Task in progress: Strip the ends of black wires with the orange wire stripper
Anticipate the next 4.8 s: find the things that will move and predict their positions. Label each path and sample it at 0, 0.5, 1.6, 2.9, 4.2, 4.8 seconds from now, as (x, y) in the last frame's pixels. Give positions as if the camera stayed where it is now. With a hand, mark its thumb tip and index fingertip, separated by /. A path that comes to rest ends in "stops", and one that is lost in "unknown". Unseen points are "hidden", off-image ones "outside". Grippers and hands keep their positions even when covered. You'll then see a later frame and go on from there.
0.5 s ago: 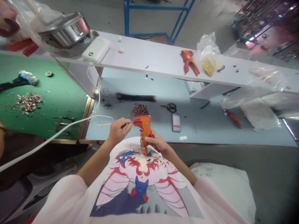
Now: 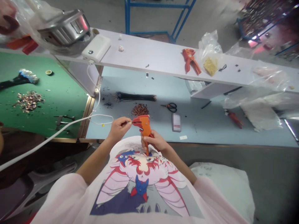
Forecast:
right hand: (143, 138)/(144, 141) (145, 138)/(147, 142) (145, 140)/(146, 141) (151, 146)/(145, 142) (146, 142)/(144, 142) (144, 140)/(148, 145)

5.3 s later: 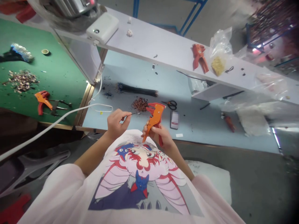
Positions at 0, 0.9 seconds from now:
orange wire stripper: (156, 116) (150, 121)
right hand: (153, 128)/(149, 124) (150, 136)/(143, 132)

